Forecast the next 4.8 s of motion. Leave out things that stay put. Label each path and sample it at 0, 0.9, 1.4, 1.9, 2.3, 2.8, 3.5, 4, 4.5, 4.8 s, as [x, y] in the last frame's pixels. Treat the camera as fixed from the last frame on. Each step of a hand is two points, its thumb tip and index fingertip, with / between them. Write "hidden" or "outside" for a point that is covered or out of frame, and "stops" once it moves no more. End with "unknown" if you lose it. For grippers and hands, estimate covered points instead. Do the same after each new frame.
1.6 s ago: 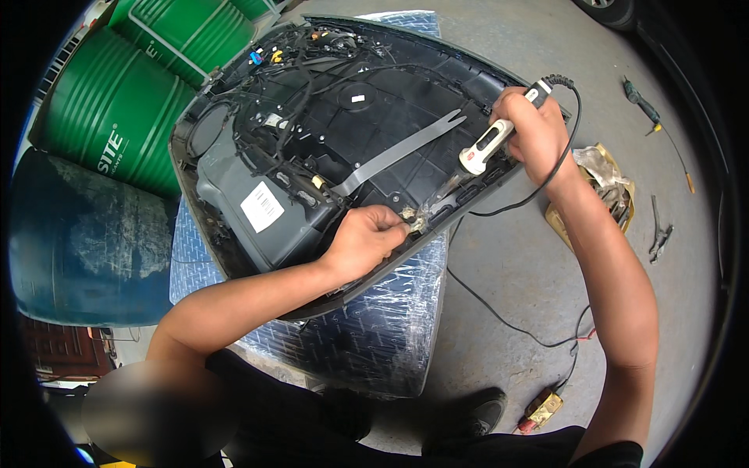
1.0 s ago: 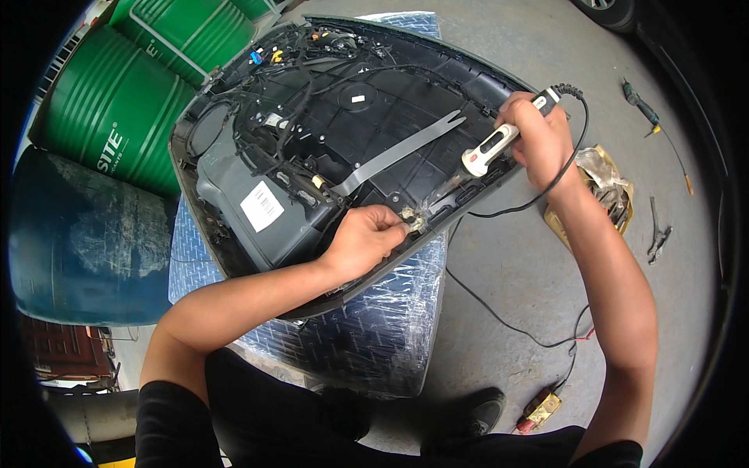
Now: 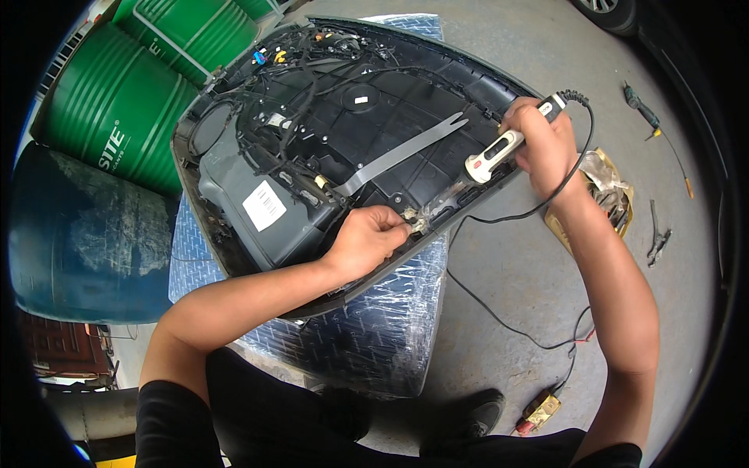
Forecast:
white and black corded soldering iron: [494, 154] [491, 160] [493, 159] [492, 160] [493, 157] [488, 160] [485, 164] stops
right hand: [515, 111]/[507, 131] [511, 118]/[503, 137] [515, 118]/[508, 135] [514, 119]/[506, 135] [514, 115]/[507, 132] [511, 117]/[503, 136] [507, 122]/[499, 143] stops

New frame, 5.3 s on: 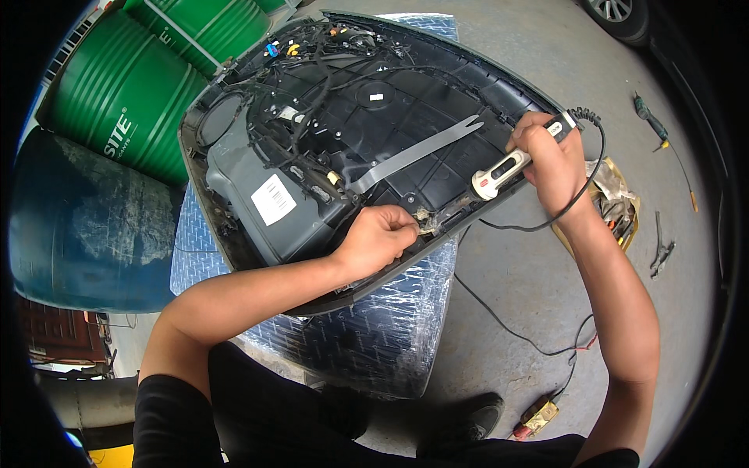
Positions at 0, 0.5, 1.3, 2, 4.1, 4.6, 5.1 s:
right hand: [522, 131]/[513, 149] [521, 131]/[512, 151] [523, 132]/[514, 150] [520, 132]/[512, 152] [534, 143]/[524, 159] [526, 144]/[518, 159] [529, 151]/[521, 167]

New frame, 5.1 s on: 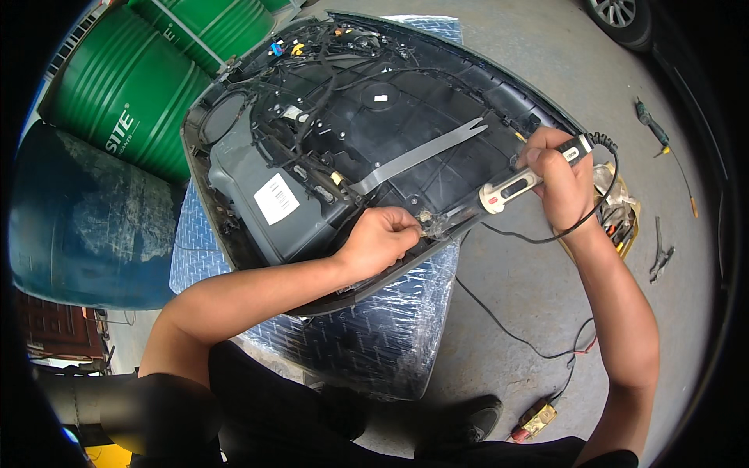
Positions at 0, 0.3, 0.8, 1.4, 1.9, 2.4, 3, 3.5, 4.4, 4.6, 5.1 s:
white and black corded soldering iron: [509, 190] [505, 192] [520, 189] [517, 194] [528, 189] [524, 184] [526, 176] [526, 174] [530, 178] [528, 181] [552, 162]
right hand: [533, 155]/[525, 171] [530, 159]/[524, 173] [547, 160]/[537, 171] [545, 170]/[535, 178] [556, 164]/[542, 173] [553, 153]/[540, 166] [553, 141]/[543, 156] [552, 138]/[540, 155] [554, 145]/[543, 159] [551, 149]/[541, 161] [589, 131]/[564, 145]

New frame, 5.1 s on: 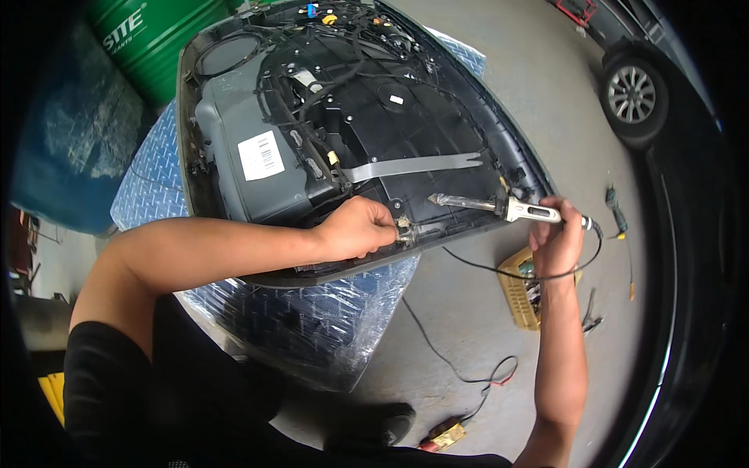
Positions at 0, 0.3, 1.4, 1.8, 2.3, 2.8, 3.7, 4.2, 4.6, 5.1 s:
white and black corded soldering iron: [527, 212] [550, 199] [500, 254] [500, 256] [497, 257] [504, 256] [494, 256] [484, 266] stops
right hand: [568, 199]/[542, 202] [588, 207]/[565, 196] [534, 264]/[519, 245] [533, 264]/[519, 245] [530, 271]/[517, 251] [535, 270]/[522, 249] [528, 268]/[514, 249] [512, 281]/[506, 260] [504, 290]/[502, 267] [508, 292]/[505, 266]

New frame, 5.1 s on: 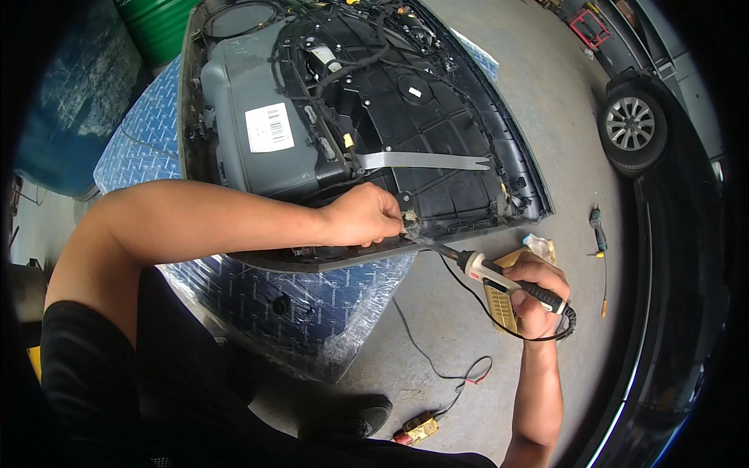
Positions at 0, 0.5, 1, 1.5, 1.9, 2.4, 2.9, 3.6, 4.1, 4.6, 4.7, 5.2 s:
white and black corded soldering iron: [488, 274] [491, 272] [489, 271] [496, 266] [500, 263] [516, 248] [514, 255] [514, 256] [497, 282] [457, 297] [457, 297] [451, 301]
right hand: [510, 297]/[509, 272] [514, 294]/[510, 271] [512, 291]/[510, 268] [521, 286]/[515, 263] [530, 282]/[520, 259] [552, 249]/[533, 245] [554, 252]/[528, 247] [542, 285]/[534, 258] [496, 326]/[507, 299] [460, 338]/[466, 313] [459, 336]/[465, 310] [449, 338]/[455, 312]

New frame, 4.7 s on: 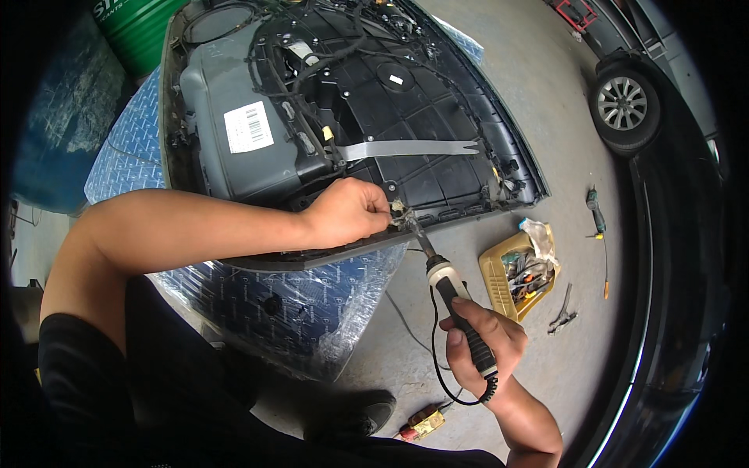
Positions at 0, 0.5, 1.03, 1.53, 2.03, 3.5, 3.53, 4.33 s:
white and black corded soldering iron: [449, 288] [444, 293] [448, 287] [453, 285] [461, 279] [494, 260] [490, 263] [478, 265]
left hand: [387, 223]/[382, 223] [386, 222]/[382, 223] [388, 221]/[381, 224] [387, 221]/[381, 223] [386, 222]/[381, 224] [365, 112]/[364, 110] [361, 107]/[362, 105] [354, 133]/[356, 128]
right hand: [455, 329]/[458, 302] [444, 332]/[448, 304] [452, 326]/[461, 298] [463, 320]/[471, 291] [476, 311]/[478, 286] [508, 312]/[519, 285] [507, 312]/[517, 280] [508, 303]/[503, 276]

